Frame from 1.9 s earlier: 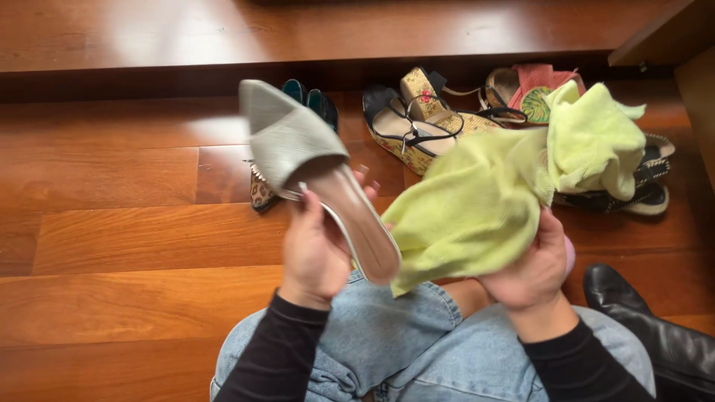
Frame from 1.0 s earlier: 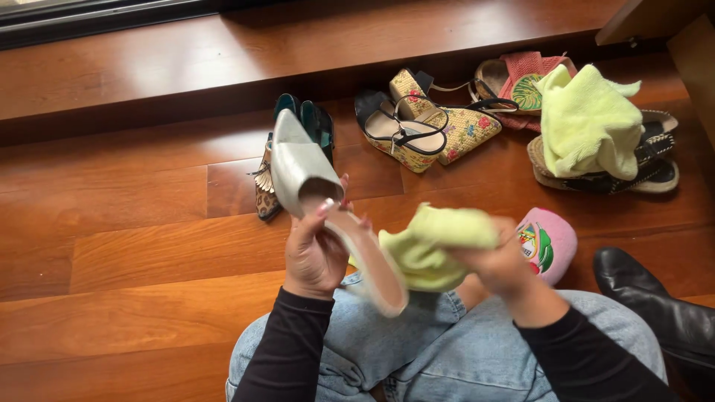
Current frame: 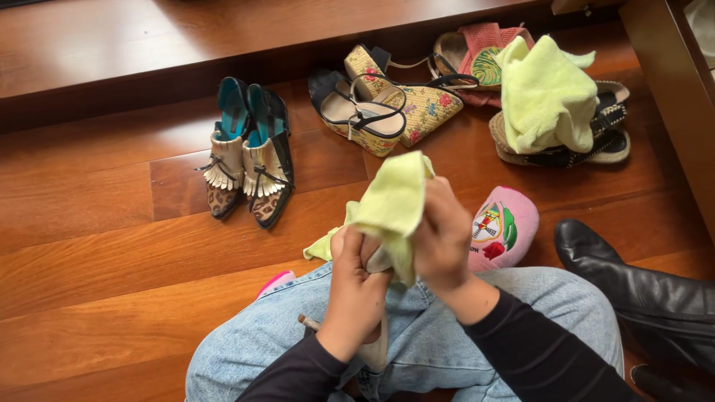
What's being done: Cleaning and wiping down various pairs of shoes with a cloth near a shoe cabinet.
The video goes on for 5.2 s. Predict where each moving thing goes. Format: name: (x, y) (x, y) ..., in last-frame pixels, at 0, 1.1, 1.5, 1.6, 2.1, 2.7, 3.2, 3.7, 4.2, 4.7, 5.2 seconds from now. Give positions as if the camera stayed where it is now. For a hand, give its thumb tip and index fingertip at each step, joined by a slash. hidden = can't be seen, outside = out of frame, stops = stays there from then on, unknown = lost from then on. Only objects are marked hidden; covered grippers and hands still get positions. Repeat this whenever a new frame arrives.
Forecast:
silver high-heeled mule: (378, 268) (384, 285) (369, 310) (375, 311) (375, 293) (371, 290) (381, 286) (356, 323) (351, 263) (369, 259) (358, 296)
light green cloth: (391, 210) (398, 221) (389, 221) (391, 222) (408, 199) (393, 222) (485, 173) (404, 231) (387, 226) (412, 232) (406, 216)
left hand: (388, 265)/(379, 224) (401, 289)/(394, 229) (387, 293)/(402, 247) (389, 291)/(397, 244) (387, 288)/(396, 257) (381, 291)/(408, 265) (380, 305)/(426, 255) (384, 297)/(399, 239) (346, 276)/(358, 237) (365, 270)/(354, 211) (381, 274)/(396, 254)
right hand: (409, 204)/(400, 189) (413, 219)/(436, 153) (389, 248)/(413, 143) (382, 242)/(430, 155) (468, 162)/(430, 150) (419, 207)/(413, 195) (555, 142)/(522, 107) (427, 219)/(409, 189) (403, 235)/(400, 214) (431, 233)/(423, 221) (413, 202)/(423, 187)

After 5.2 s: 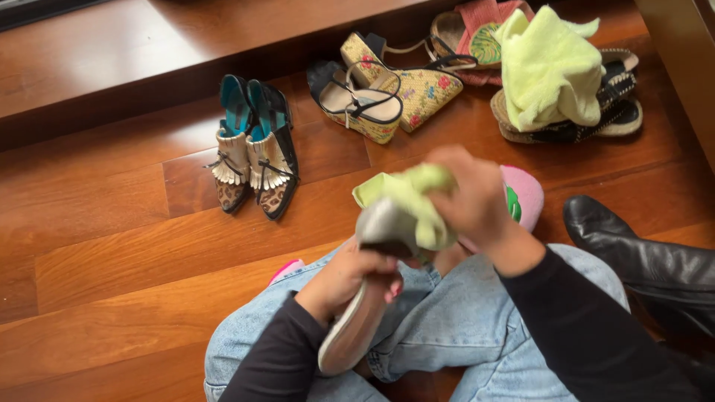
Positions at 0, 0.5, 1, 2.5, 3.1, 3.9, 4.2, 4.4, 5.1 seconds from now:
silver high-heeled mule: (369, 281) (332, 234) (350, 218) (323, 232) (323, 231) (351, 253) (355, 256) (345, 255) (247, 233)
light green cloth: (413, 201) (459, 147) (398, 234) (391, 229) (393, 231) (417, 221) (419, 222) (412, 222) (399, 239)
left hand: (390, 259)/(406, 239) (332, 203)/(371, 207) (360, 241)/(337, 184) (307, 234)/(297, 175) (296, 231)/(296, 169) (331, 238)/(318, 183) (334, 246)/(326, 189) (326, 244)/(314, 186) (157, 229)/(154, 176)
right hand: (420, 187)/(429, 171) (542, 92)/(509, 75) (356, 327)/(343, 246) (350, 353)/(338, 256) (371, 302)/(355, 263) (336, 320)/(348, 249) (343, 339)/(338, 256) (337, 334)/(334, 263) (393, 277)/(387, 258)

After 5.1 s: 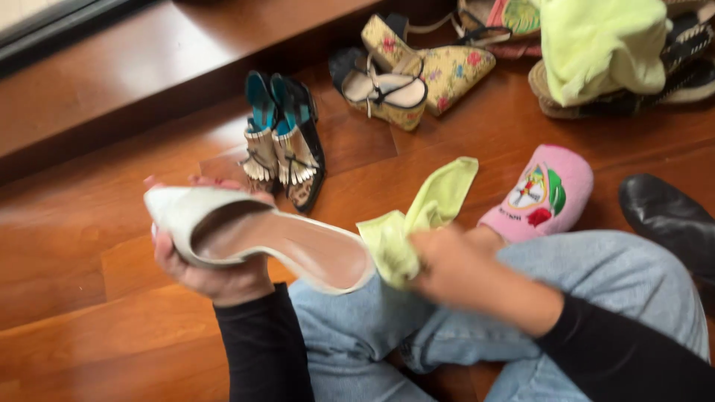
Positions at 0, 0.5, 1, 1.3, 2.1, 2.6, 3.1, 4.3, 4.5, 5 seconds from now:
silver high-heeled mule: (257, 232) (304, 247) (282, 248) (293, 232) (372, 225) (363, 239) (363, 244) (401, 212) (412, 221) (411, 270)
light green cloth: (413, 229) (365, 238) (386, 246) (417, 235) (425, 147) (400, 166) (404, 167) (435, 151) (437, 165) (425, 180)
left hand: (168, 235)/(163, 182) (259, 231)/(269, 185) (236, 253)/(250, 199) (215, 256)/(213, 191) (354, 254)/(388, 234) (353, 250)/(387, 225) (350, 259)/(382, 218) (391, 255)/(407, 221) (411, 277)/(394, 210) (369, 270)/(430, 205)
right hand: (409, 268)/(403, 249) (384, 270)/(368, 250) (348, 327)/(320, 270) (387, 256)/(365, 230) (423, 153)/(421, 111) (379, 218)/(359, 199) (375, 228)/(359, 210) (468, 158)/(447, 92) (438, 172)/(436, 138) (434, 180)/(418, 152)

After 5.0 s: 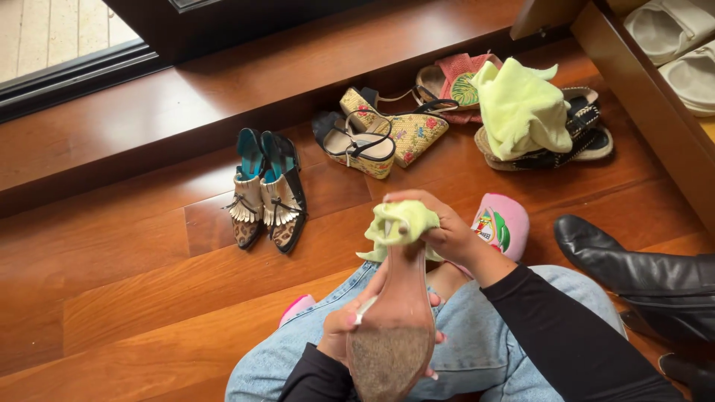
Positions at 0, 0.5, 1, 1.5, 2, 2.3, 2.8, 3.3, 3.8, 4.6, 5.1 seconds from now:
silver high-heeled mule: (397, 313) (374, 277) (380, 302) (325, 264) (374, 260) (392, 279) (363, 259) (291, 260) (320, 248) (353, 268) (350, 256)
light green cloth: (400, 226) (431, 209) (375, 237) (410, 244) (409, 205) (402, 205) (405, 222) (408, 234) stops
light green cloth: (521, 109) (521, 109) (521, 109) (521, 109) (521, 109) (521, 109) (521, 109) (521, 109) (505, 110) (511, 146) (461, 165)
left hand: (359, 315)/(409, 249) (372, 315)/(355, 228) (383, 335)/(374, 252) (341, 298)/(305, 221) (391, 314)/(355, 233) (408, 326)/(380, 240) (385, 318)/(340, 230) (315, 293)/(260, 235) (353, 302)/(297, 236) (374, 318)/(331, 246) (373, 321)/(325, 238)
right hand: (410, 225)/(393, 200) (473, 202)/(427, 191) (379, 280)/(362, 245) (437, 235)/(420, 229) (445, 208)/(405, 194) (386, 231)/(396, 232) (387, 227)/(396, 226) (430, 192)/(438, 179) (533, 138)/(539, 141) (461, 181)/(467, 169) (513, 163)/(471, 152)

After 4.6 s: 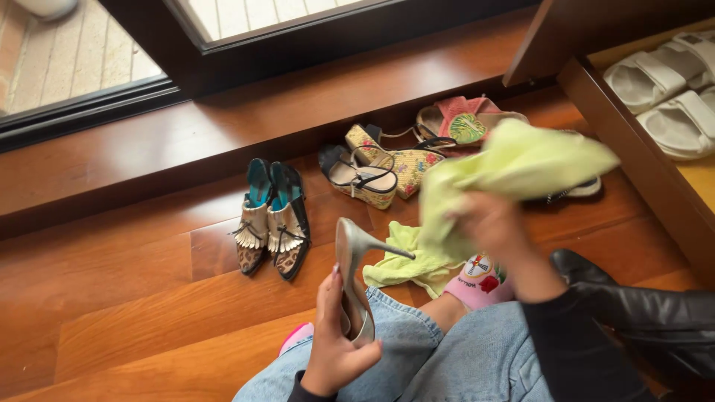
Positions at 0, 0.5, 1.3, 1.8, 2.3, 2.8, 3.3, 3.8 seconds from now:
silver high-heeled mule: (355, 290) (352, 279) (384, 314) (374, 290) (365, 289) (353, 228) (333, 244) (331, 266)
light green cloth: (508, 173) (463, 194) (397, 240) (400, 239) (427, 230) (373, 261) (354, 281) (431, 201)
left hand: (377, 341)/(334, 269) (376, 344)/(327, 261) (397, 353)/(375, 271) (383, 356)/(358, 266) (382, 349)/(348, 259) (378, 341)/(375, 310) (348, 343)/(343, 257) (342, 316)/(331, 264)
right hand: (458, 205)/(464, 193) (508, 188)/(467, 178) (398, 253)/(398, 241) (398, 231)/(392, 238) (446, 190)/(419, 204) (376, 322)/(348, 290) (365, 314)/(348, 319) (428, 213)/(377, 213)

